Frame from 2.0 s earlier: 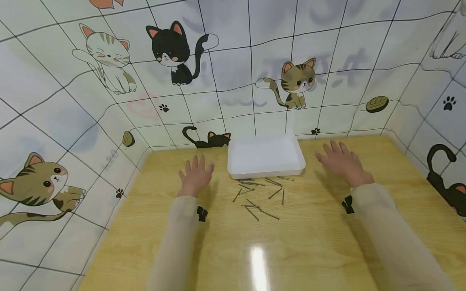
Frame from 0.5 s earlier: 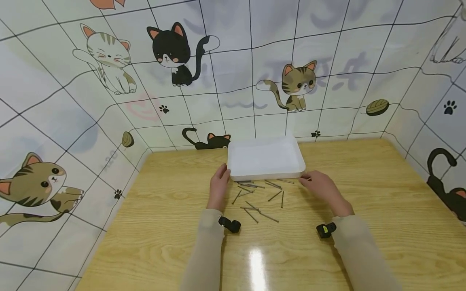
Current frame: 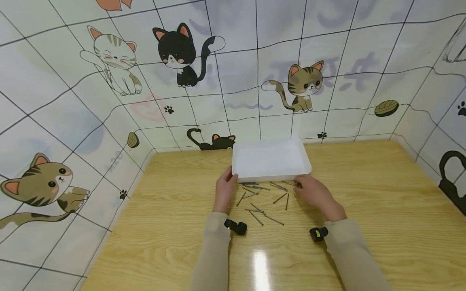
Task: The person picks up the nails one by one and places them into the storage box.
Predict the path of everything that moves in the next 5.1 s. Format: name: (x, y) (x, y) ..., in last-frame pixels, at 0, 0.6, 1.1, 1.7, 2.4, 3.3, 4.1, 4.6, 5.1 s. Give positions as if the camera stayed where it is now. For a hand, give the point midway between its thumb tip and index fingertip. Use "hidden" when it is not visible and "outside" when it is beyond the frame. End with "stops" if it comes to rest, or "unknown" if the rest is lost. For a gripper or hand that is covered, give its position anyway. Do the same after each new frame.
dark metal nail: (288, 184) (287, 186) (287, 189) (291, 188) (287, 172) (291, 154) (288, 160) (288, 162) (288, 164)
right hand: (297, 186) (294, 187) (298, 191) (298, 191) (290, 178) (293, 158) (295, 167) stops

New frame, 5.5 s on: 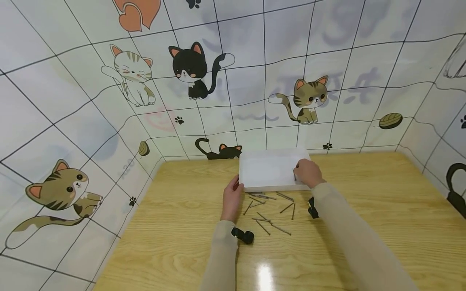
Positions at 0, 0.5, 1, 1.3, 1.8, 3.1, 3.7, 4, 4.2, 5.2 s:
right hand: (299, 172) (299, 165) (298, 173) (299, 180) (299, 188) (294, 202) (296, 202) (296, 202) (297, 204) (298, 197)

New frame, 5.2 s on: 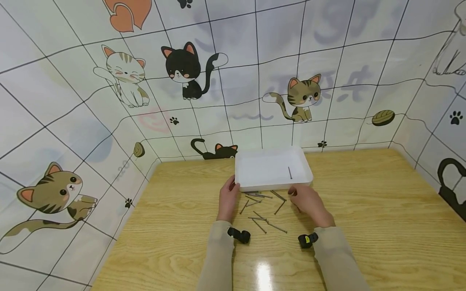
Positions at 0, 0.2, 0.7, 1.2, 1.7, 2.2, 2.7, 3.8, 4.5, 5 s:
dark metal nail: (297, 205) (297, 205) (295, 187) (292, 166) (291, 165) (290, 169) stops
right hand: (293, 195) (292, 193) (291, 176) (294, 158) (294, 159) (293, 164) (293, 164) (291, 161) (287, 176) (288, 181)

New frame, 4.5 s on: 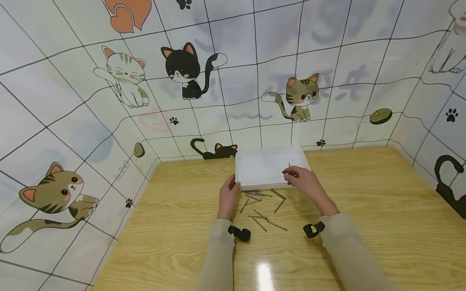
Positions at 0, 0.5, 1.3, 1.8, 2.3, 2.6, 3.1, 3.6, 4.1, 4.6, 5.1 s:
dark metal nail: (279, 205) (279, 205) (279, 205) (279, 207) (276, 209) (274, 208) (273, 210) (276, 211) (276, 206) (278, 198) (279, 188)
right hand: (286, 175) (287, 180) (285, 191) (282, 200) (282, 205) (282, 206) (282, 210) (284, 210) (284, 208) (282, 202) (281, 188)

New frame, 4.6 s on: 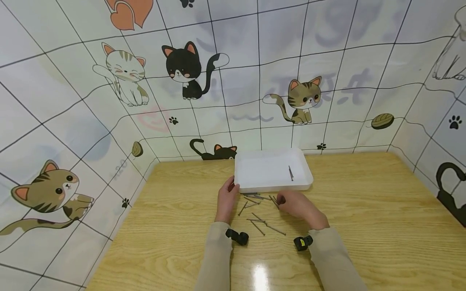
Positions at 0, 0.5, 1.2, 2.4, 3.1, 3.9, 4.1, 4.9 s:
dark metal nail: (277, 201) (279, 191) (283, 185) (292, 165) (289, 167) (288, 170) stops
right hand: (282, 205) (281, 191) (285, 185) (295, 163) (291, 165) (290, 167) (289, 167) (289, 163)

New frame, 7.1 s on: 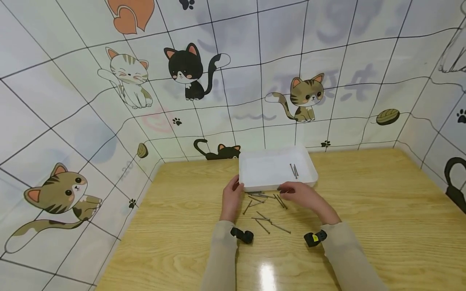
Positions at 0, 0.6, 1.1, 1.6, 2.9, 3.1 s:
dark metal nail: (282, 202) (280, 200) (276, 200) (270, 203) stops
right hand: (282, 192) (281, 201) (281, 208) stops

